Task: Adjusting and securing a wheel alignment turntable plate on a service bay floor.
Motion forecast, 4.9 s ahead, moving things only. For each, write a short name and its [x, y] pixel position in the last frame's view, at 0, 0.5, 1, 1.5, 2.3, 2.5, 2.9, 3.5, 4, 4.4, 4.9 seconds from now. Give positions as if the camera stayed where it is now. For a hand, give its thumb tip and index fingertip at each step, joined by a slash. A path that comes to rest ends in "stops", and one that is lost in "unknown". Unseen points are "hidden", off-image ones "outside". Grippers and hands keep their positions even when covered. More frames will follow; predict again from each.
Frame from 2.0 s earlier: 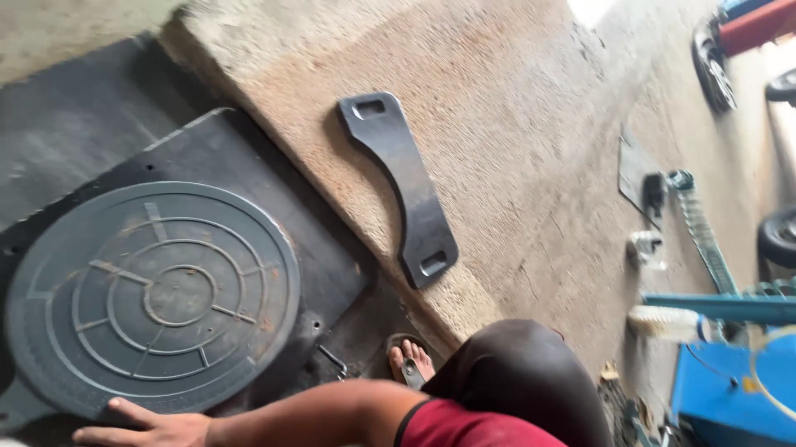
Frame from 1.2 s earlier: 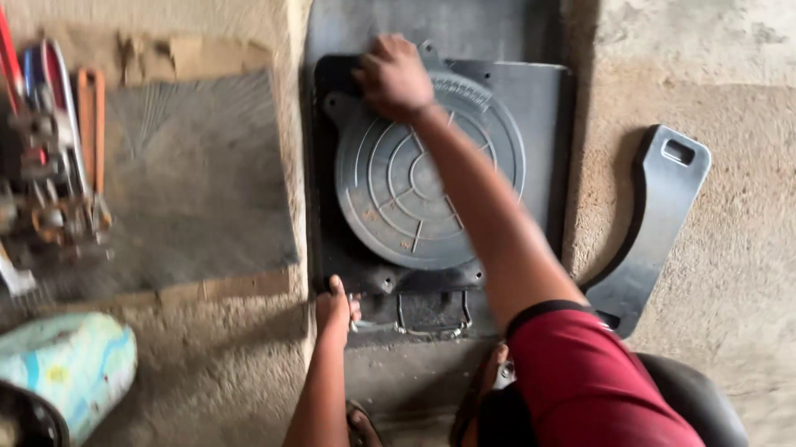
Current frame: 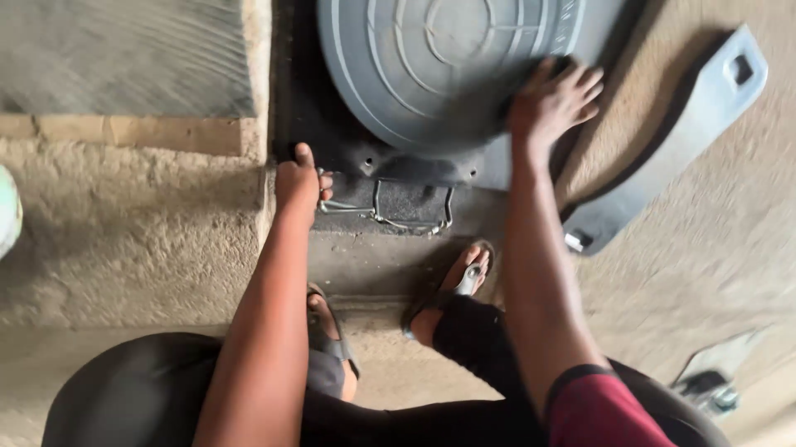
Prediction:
round gray turntable disc: [458, 27] [504, 47] [501, 31] [506, 32] [489, 34] [484, 36] [478, 43] [475, 62] [472, 56] [477, 47] [485, 34]
left hand: [304, 138]/[319, 169] [311, 145]/[339, 168] [327, 137]/[345, 174] [332, 146]/[355, 178] [329, 144]/[348, 180] [323, 143]/[346, 180] [340, 143]/[361, 184] [433, 167]/[400, 154] [421, 170]/[395, 156] [419, 169]/[396, 153] [420, 167]/[393, 150]
right hand: [552, 61]/[576, 62] [382, 162]/[390, 137] [513, 143]/[556, 142] [470, 159]/[520, 163] [486, 179]/[541, 146] [508, 173]/[548, 137] [504, 165]/[544, 142] [501, 168]/[539, 151] [497, 171]/[535, 155] stops

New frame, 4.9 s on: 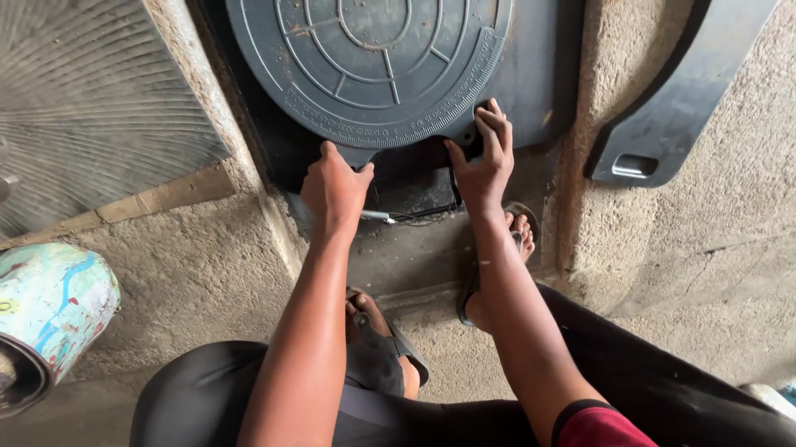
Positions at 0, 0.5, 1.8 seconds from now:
round gray turntable disc: [374, 16] [375, 5] [364, 2]
right hand: [450, 143]/[475, 114] [441, 139]/[475, 109] [438, 131]/[470, 108]

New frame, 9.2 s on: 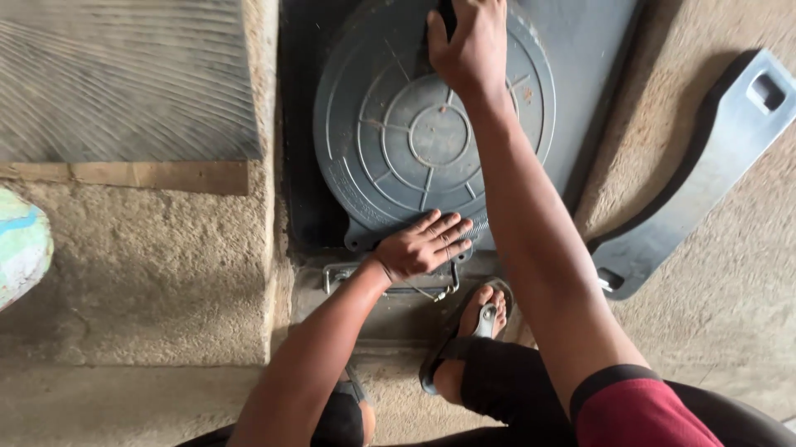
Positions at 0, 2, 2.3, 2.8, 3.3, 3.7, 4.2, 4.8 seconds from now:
round gray turntable disc: [439, 134] [445, 125] [451, 132] [456, 140] [460, 130] [454, 122] [455, 118] [457, 112]
left hand: [447, 252]/[469, 237] [418, 242]/[448, 187] [431, 229]/[441, 172] outside outside outside outside outside

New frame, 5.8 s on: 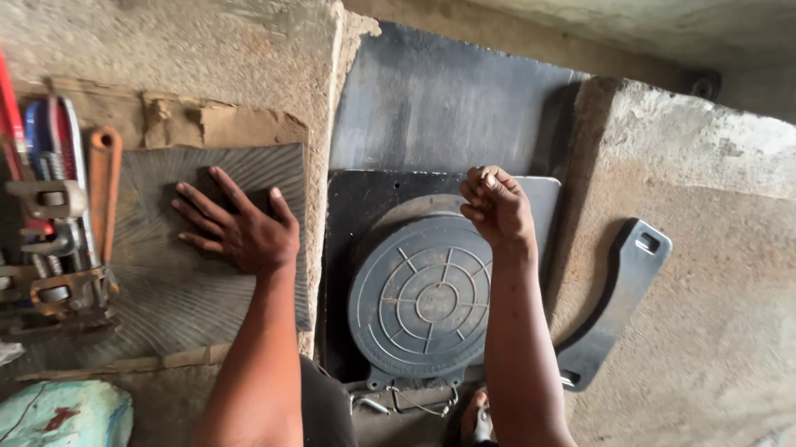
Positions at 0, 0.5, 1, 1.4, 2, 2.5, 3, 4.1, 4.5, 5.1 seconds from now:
small ball bearing: [485, 178] [455, 200] [471, 335] [481, 400] [475, 429] outside outside [475, 426] [473, 430] [589, 357]
left hand: [272, 183]/[209, 166] [271, 193]/[205, 177] [268, 190]/[199, 174] [260, 188]/[187, 170] [262, 188]/[190, 167] [263, 186]/[192, 165] [268, 186]/[199, 163] [280, 180]/[212, 153] [281, 178]/[213, 152] [303, 188]/[243, 164]
right hand: [491, 176]/[486, 186] [460, 199]/[453, 205] [478, 340]/[479, 328] [482, 408]/[489, 392] [477, 441]/[471, 416] outside/[472, 446] outside/[468, 441] [484, 438]/[469, 421] [474, 441]/[468, 421] [591, 360]/[584, 354]

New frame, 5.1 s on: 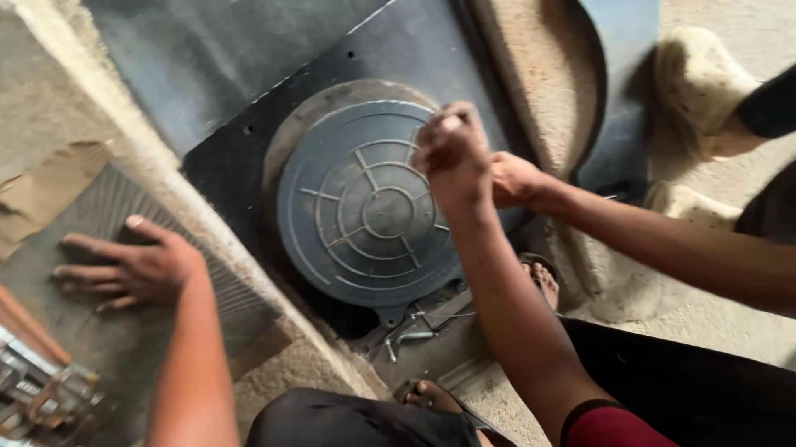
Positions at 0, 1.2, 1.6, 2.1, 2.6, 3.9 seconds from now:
round gray turntable disc: [387, 212] [387, 212] [373, 204] [364, 199] [352, 191] [360, 187]
left hand: [125, 217]/[58, 243] [101, 227]/[48, 257] [93, 221]/[40, 252] [141, 179]/[63, 166] [220, 117]/[143, 97] [244, 116]/[150, 88]
right hand: [449, 122]/[444, 123] [378, 161]/[378, 133] [307, 171]/[297, 115] [286, 169]/[277, 110] [279, 181]/[248, 112] [262, 133]/[254, 99]

